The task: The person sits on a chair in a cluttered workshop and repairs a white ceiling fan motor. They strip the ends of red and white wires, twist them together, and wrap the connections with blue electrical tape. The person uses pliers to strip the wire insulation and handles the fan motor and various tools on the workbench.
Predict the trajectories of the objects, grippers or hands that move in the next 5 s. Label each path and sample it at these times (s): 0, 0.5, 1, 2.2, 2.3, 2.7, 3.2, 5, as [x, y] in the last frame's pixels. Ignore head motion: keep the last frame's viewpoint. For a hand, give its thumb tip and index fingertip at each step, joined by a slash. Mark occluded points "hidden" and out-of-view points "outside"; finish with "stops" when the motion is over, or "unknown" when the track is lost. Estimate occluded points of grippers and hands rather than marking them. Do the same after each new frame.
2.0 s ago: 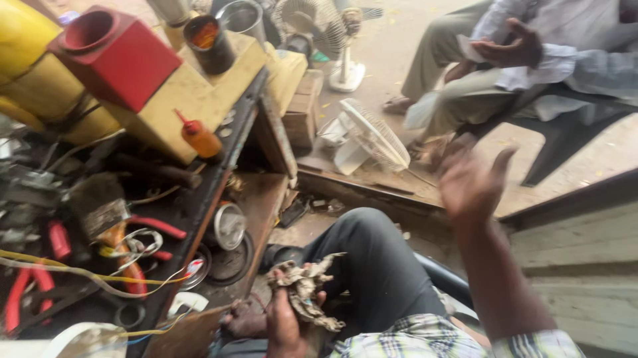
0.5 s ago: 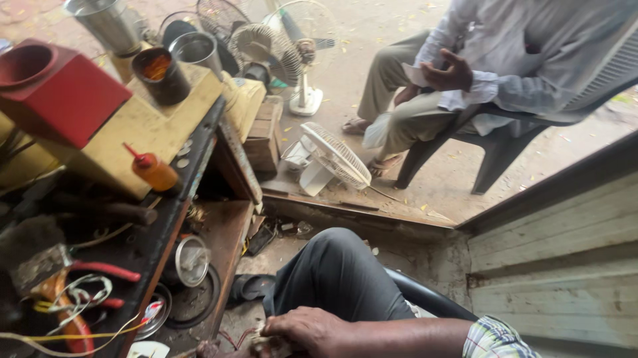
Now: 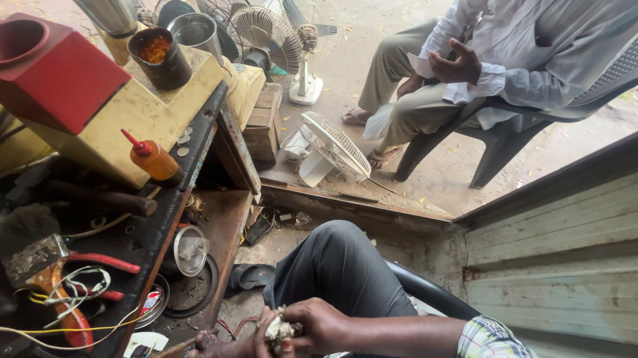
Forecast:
dirty crumpled rag: [279, 330] [278, 339] outside outside stops
left hand: [263, 298]/[275, 291] [276, 320]/[272, 309] outside outside outside outside [85, 279]/[87, 264] [258, 349]/[245, 341]
right hand: [286, 351]/[281, 334] outside outside [303, 231]/[289, 207] [277, 246]/[260, 218] [266, 300]/[242, 271] [393, 296]/[366, 272] outside

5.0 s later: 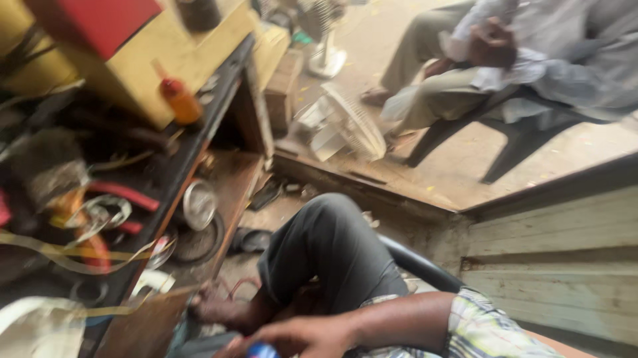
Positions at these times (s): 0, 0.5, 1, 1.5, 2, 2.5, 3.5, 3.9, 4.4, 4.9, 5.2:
roll of blue electrical tape: [261, 351] [295, 301] [284, 303] [276, 305] [282, 306] [277, 308] [289, 321] [285, 346] [274, 355] [244, 350] [249, 347]
left hand: [259, 336]/[247, 325] [293, 340]/[291, 312] [285, 318]/[279, 311] [287, 315]/[280, 313] [293, 316]/[284, 315] [290, 317]/[283, 314] [305, 328]/[290, 330] outside outside outside/[237, 328] outside/[239, 321]
right hand: outside/[245, 351] [306, 328]/[286, 279] [304, 313]/[290, 297] [301, 306]/[291, 294] [306, 305]/[296, 292] [308, 298]/[297, 280] [312, 312]/[309, 303] [311, 283]/[310, 276] [315, 267]/[316, 263] [320, 294]/[320, 291] [327, 297]/[312, 288]

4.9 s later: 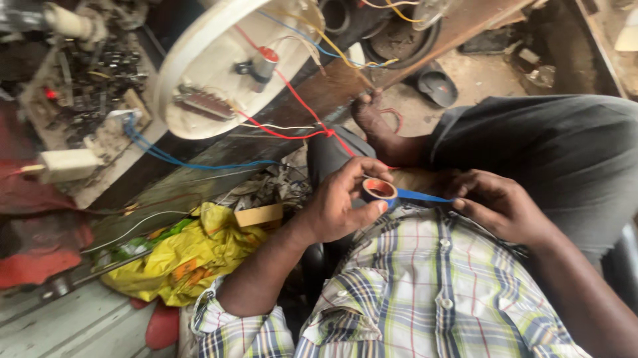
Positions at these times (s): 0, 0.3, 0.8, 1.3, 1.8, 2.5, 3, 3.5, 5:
roll of blue electrical tape: [379, 193] [384, 194] [391, 207] [389, 200] [384, 192] [384, 201] [389, 205] [394, 212] [420, 209]
strip of blue tape: [425, 198] [428, 198] [419, 203] [413, 206] [411, 203] [408, 204] [406, 204] [419, 214] hidden
left hand: [382, 208]/[384, 172] [386, 209]/[387, 168] [396, 220]/[402, 173] [394, 208]/[396, 174] [392, 203]/[392, 177] [396, 216]/[395, 191] [404, 211]/[401, 190] [418, 238]/[413, 195] [439, 238]/[426, 198]
right hand: [459, 203]/[459, 200] [467, 210]/[456, 192] [424, 215]/[412, 196] [417, 202]/[409, 199] [409, 198]/[406, 199] [416, 208]/[414, 201] [421, 211]/[419, 203] [432, 221]/[421, 210] [446, 201]/[441, 196]

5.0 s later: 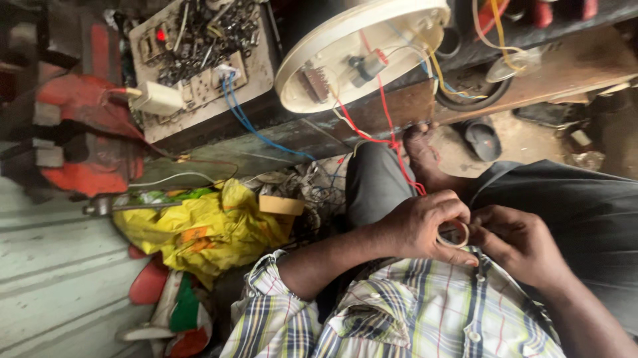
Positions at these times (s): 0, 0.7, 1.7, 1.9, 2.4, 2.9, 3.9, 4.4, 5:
roll of blue electrical tape: [452, 234] hidden [259, 87] stops
strip of blue tape: hidden [509, 215] [454, 211] [427, 187] [395, 175] [408, 179] [396, 226] [385, 219] [379, 222]
knotted red wire: [395, 145] [395, 145] [392, 155] [393, 162] [388, 175] [384, 164] [351, 199] [356, 214] [354, 216]
left hand: [470, 262]/[462, 223] [412, 194]/[392, 171] [404, 198]/[391, 185] [398, 177]/[380, 161] [395, 178]/[392, 164] [385, 167]/[385, 162] [355, 202]/[352, 200] [377, 226]/[373, 218] [373, 224]/[368, 222]
right hand: [476, 232]/[471, 227] [519, 206]/[514, 208] [466, 210]/[464, 199] [427, 180]/[425, 163] [389, 156]/[385, 153] [414, 186]/[414, 175] [399, 222]/[397, 205] [389, 217]/[390, 198] [392, 235]/[372, 204]

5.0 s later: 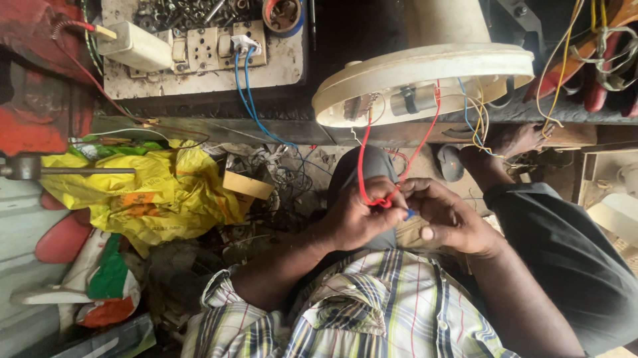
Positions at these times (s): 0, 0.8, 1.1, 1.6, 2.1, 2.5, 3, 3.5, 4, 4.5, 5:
strip of blue tape: [409, 213] [415, 185] [414, 188] [392, 177] [388, 180] [390, 182] [390, 184] [394, 194] [408, 212] [372, 182] [381, 194]
knotted red wire: [382, 202] [363, 190] [358, 186] [358, 183] [360, 187] [361, 190] [362, 190] [359, 193] [374, 198] [361, 189] [369, 198]
left hand: [402, 214]/[397, 211] [378, 186]/[391, 191] [376, 189]/[382, 187] [367, 189]/[369, 177] [371, 190]/[377, 179] [372, 192]/[375, 186] [369, 187]/[373, 180] [370, 190]/[374, 181] [377, 205]/[372, 191] [385, 193]/[383, 194] [379, 206]/[374, 185]
right hand: [424, 231]/[401, 190] [429, 188]/[425, 182] [431, 187]/[425, 182] [405, 180]/[404, 174] [399, 182]/[399, 173] [400, 183]/[400, 174] [399, 184]/[400, 174] [401, 189]/[411, 169] [400, 192]/[418, 180] [395, 199]/[395, 191] [398, 196]/[381, 187]

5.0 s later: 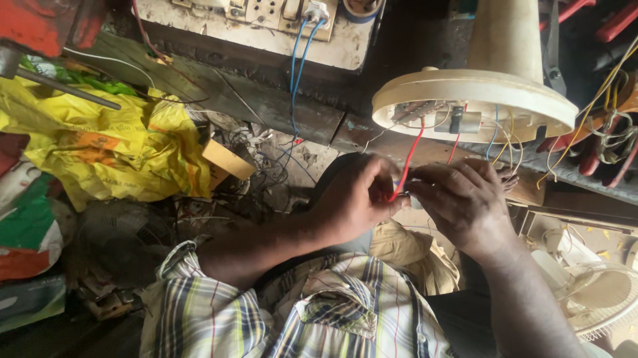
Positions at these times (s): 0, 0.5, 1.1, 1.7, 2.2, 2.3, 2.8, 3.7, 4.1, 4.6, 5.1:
strip of blue tape: [407, 193] [409, 192] [422, 212] [418, 174] [416, 197] [415, 201] [424, 200] [412, 156] [425, 178] [435, 215] [460, 228]
knotted red wire: [395, 195] [386, 192] [386, 198] [418, 203] [387, 196] [384, 195] [381, 192] [399, 193] [385, 195] [401, 221] [408, 215]
left hand: [404, 204]/[401, 183] [399, 196]/[389, 193] [401, 205]/[402, 197] [416, 205]/[422, 191] [410, 198]/[410, 194] [412, 198]/[413, 194] [403, 200]/[402, 194] [402, 186]/[404, 173] [410, 200]/[408, 189] [423, 242]/[415, 219] [428, 230]/[425, 221]
right hand: [421, 198]/[411, 186] [419, 197]/[422, 177] [425, 210]/[423, 200] [427, 169]/[429, 152] [428, 199]/[420, 174] [423, 200]/[414, 177] [428, 197]/[428, 185] [428, 166]/[424, 149] [443, 224]/[450, 203] [440, 225]/[436, 203] [449, 226]/[471, 207]

